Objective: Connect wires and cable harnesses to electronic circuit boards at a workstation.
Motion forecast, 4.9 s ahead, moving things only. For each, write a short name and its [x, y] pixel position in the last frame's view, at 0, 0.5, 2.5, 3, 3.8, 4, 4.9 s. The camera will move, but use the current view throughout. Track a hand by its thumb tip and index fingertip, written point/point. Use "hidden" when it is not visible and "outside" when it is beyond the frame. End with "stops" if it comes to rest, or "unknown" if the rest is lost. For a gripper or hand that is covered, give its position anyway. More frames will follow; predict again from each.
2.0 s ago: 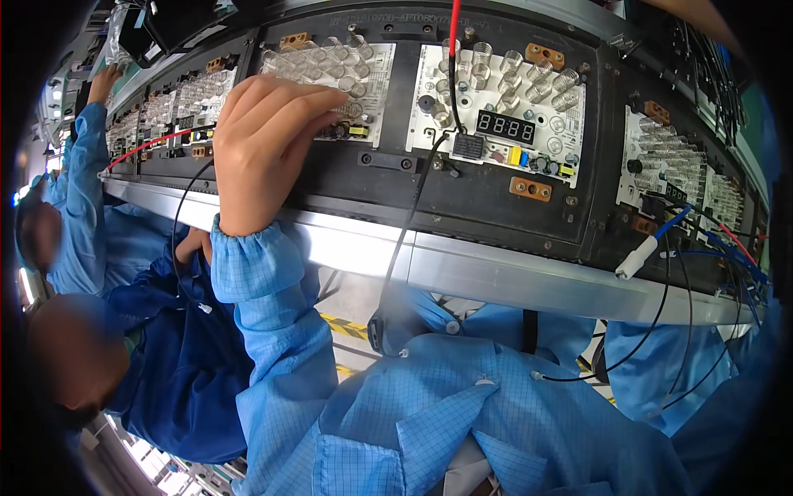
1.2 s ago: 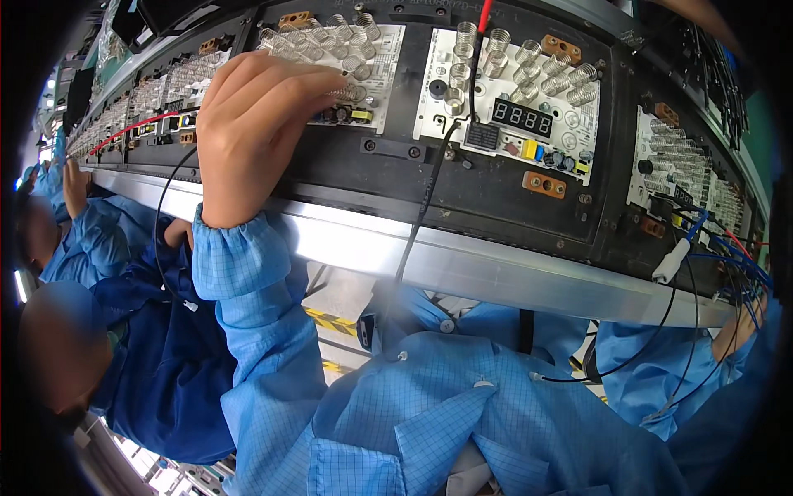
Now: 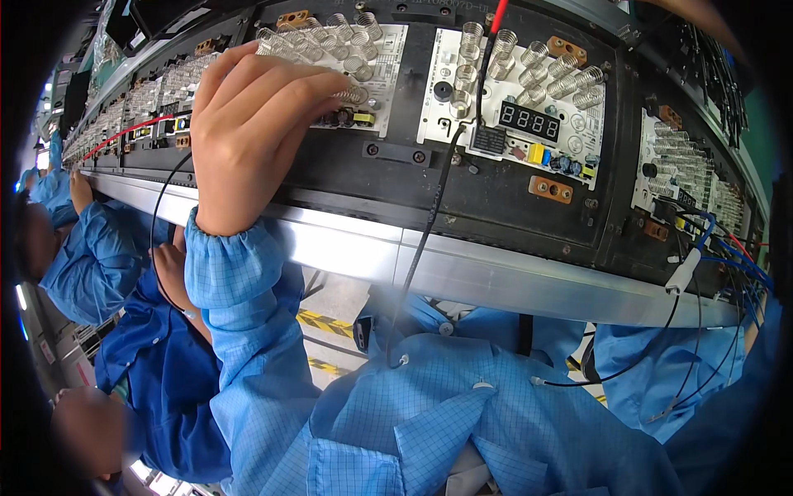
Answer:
small metal coil spring: hidden hidden [598, 122] [593, 126] [591, 127] [585, 126] [599, 23]
left hand: [327, 98]/[332, 82] [322, 97]/[331, 83] [280, 115]/[285, 99] [290, 122]/[296, 103] [286, 122]/[287, 102] [288, 130]/[292, 111] [321, 161]/[317, 144]

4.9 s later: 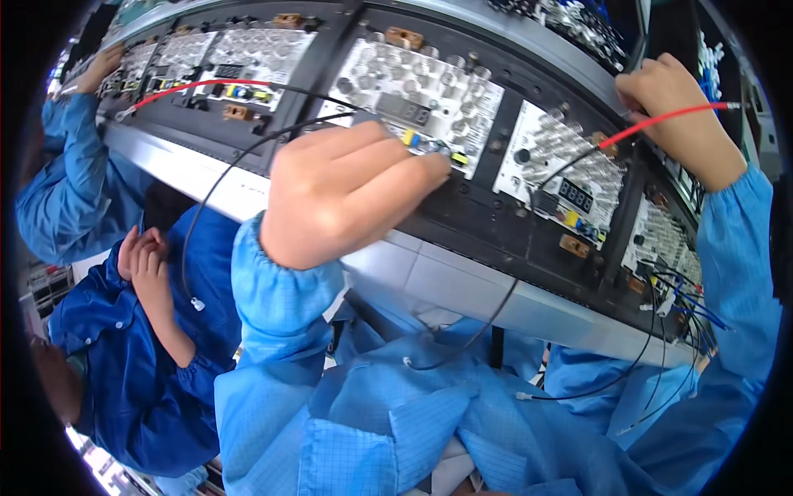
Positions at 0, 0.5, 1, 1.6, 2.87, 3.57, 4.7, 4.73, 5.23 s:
small metal coil spring: [642, 133] [657, 92] [671, 174] [672, 152] [604, 214] [649, 214] [671, 182] [669, 183] [651, 194]
left hand: [412, 179]/[427, 165] [403, 174]/[409, 163] [377, 162]/[393, 150] [402, 172]/[411, 161] unknown
right hand: [637, 106]/[637, 98] [673, 98]/[669, 78] [719, 208]/[723, 194] [683, 161]/[680, 146] [614, 170]/[613, 148] [657, 186]/[652, 152] [668, 204]/[681, 172] [669, 202]/[680, 174] [662, 206]/[666, 185]

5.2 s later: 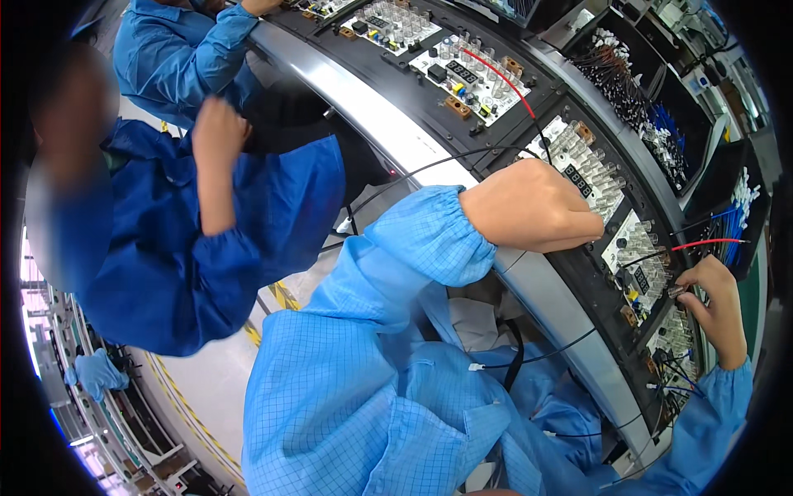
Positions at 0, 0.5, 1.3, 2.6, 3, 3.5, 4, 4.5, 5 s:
small metal coil spring: [677, 290] [666, 289] [658, 290] [639, 298] hidden hidden hidden hidden hidden
left hand: [584, 233]/[584, 228] [568, 229]/[571, 223] [518, 196]/[550, 193] [506, 198]/[543, 193] [506, 220]/[534, 203] [472, 211]/[483, 209] [473, 186]/[478, 182] [477, 201]/[480, 200] [473, 182]/[477, 178]
right hand: [682, 301]/[689, 285] [675, 295]/[677, 280] [669, 297]/[672, 285] [648, 307]/[647, 296] [660, 300]/[660, 289] [669, 274]/[669, 271] [678, 287]/[677, 281] [658, 291]/[665, 286] [649, 278]/[661, 280]

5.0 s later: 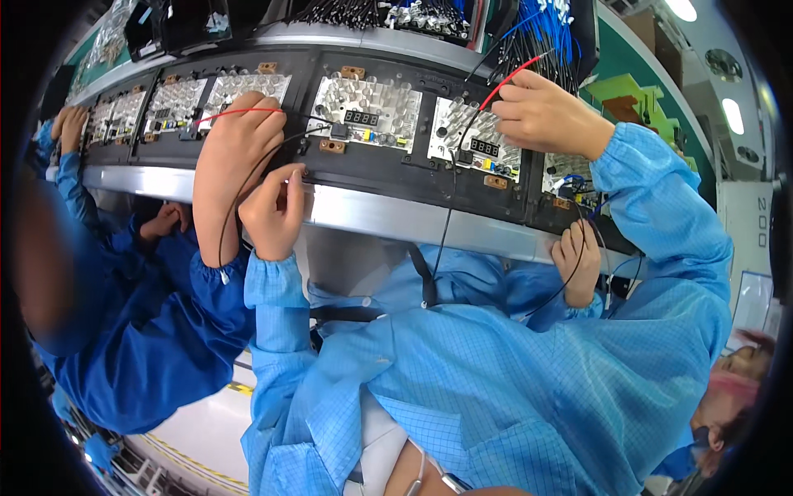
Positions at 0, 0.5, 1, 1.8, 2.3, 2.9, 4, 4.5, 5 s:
left hand: [296, 172]/[297, 167] [290, 171]/[292, 166] [292, 174]/[293, 169] [280, 173]/[281, 168] [279, 174]/[279, 169] [278, 176]/[279, 169] [271, 181]/[271, 174] [251, 190]/[252, 181] [218, 206]/[214, 199]
right hand: [510, 131]/[521, 127] [509, 142]/[521, 134] [523, 141]/[522, 136] [518, 124]/[510, 122] [516, 120]/[506, 120] [518, 119]/[506, 119] [597, 66]/[579, 59] outside outside

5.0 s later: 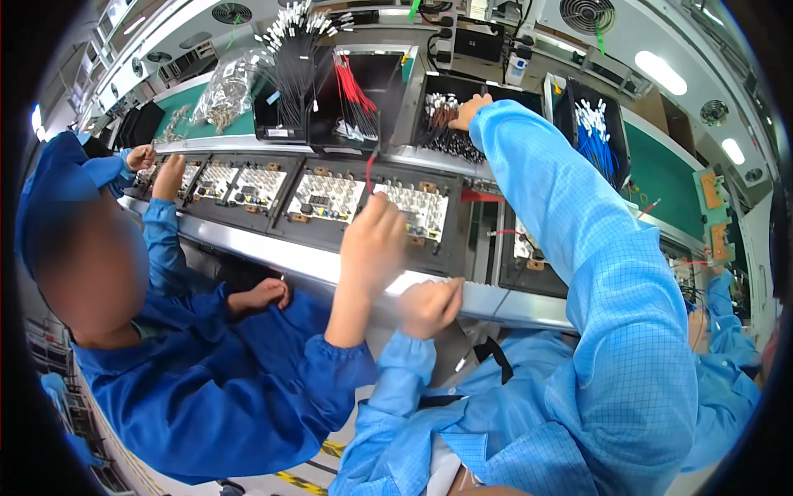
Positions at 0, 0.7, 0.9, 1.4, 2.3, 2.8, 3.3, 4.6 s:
brown wire with white connector: hidden hidden hidden hidden [660, 320] [631, 303] [601, 248] [588, 245]
brown wire with white connector: hidden hidden [484, 85] [522, 100] [674, 304] [663, 285] [655, 298] [643, 261]
left hand: [457, 286]/[461, 280] [450, 289]/[453, 285] [471, 289]/[472, 285] [475, 293]/[474, 289] [614, 332]/[620, 330] [620, 299]/[622, 298] [595, 251]/[600, 244] [576, 240]/[582, 239]
right hand: [449, 124]/[468, 118] [463, 90]/[474, 86] [488, 97]/[495, 105] [535, 68]/[525, 76] [639, 330]/[642, 328] [634, 306]/[637, 306] [641, 274]/[638, 271] [629, 259]/[627, 258]

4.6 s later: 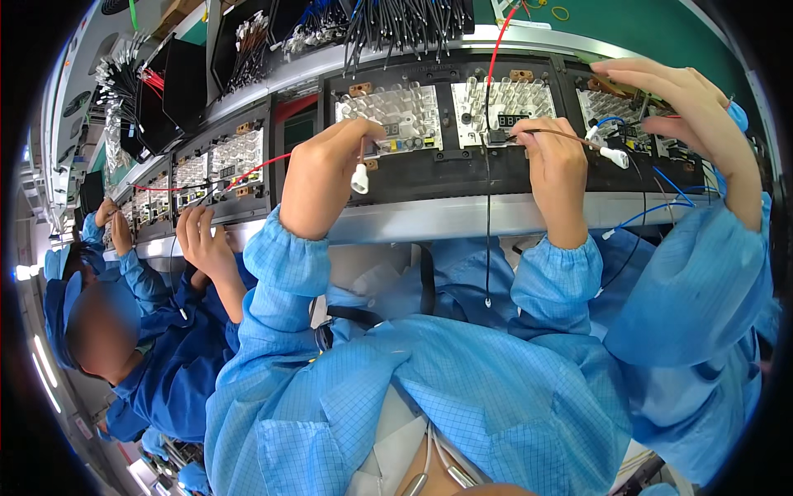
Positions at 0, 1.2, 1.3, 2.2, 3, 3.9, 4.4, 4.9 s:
brown wire with white connector: [362, 151] [362, 148] [371, 158] [391, 149] stops
brown wire with white connector: [564, 134] [542, 129] [537, 128] [593, 167] [581, 184] [581, 180] [580, 179] [575, 174]
left hand: [358, 142]/[373, 134] [361, 154]/[373, 143] [361, 155]/[374, 144] outside/[263, 3] [313, 19]/[308, 26] outside/[272, 2] [280, 16]/[286, 23] [274, 17]/[276, 21]
right hand: [526, 133]/[521, 132] [520, 138]/[517, 142] [517, 141]/[517, 146] [550, 186]/[551, 196] [529, 202]/[533, 214] stops

